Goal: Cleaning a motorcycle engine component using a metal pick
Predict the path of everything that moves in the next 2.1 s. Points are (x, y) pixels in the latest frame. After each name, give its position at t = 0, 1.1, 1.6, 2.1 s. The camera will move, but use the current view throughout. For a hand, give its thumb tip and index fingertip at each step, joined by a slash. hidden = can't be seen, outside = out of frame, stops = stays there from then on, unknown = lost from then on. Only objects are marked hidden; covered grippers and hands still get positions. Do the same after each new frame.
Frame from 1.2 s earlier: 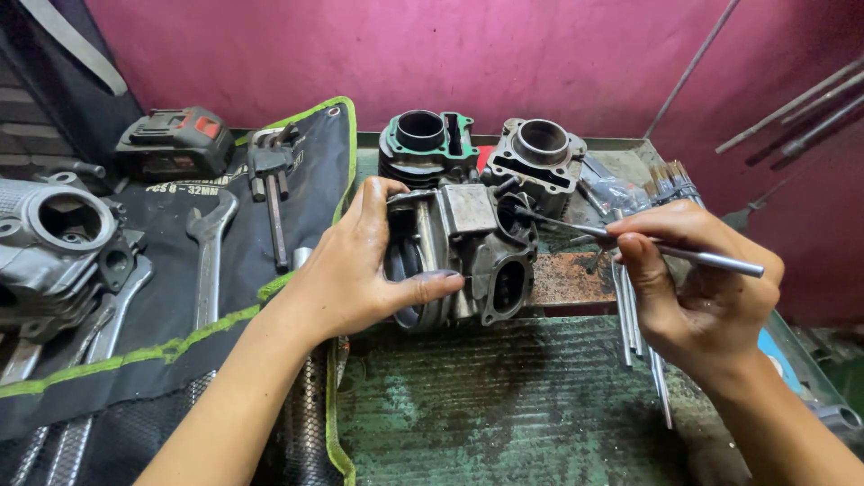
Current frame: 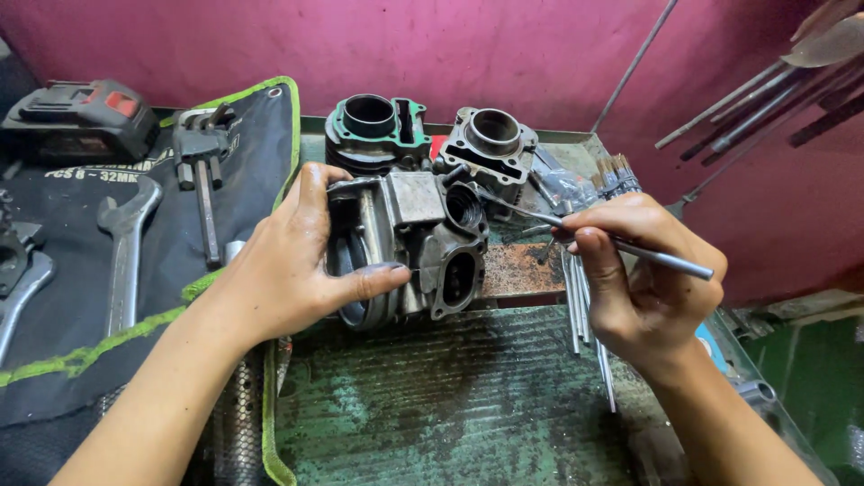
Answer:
long metal pick: (594, 235) (603, 243) (575, 286) (579, 282)
right hand: (584, 234)/(576, 225) (592, 240)/(579, 227) (583, 294)/(554, 278) (583, 281)/(565, 270)

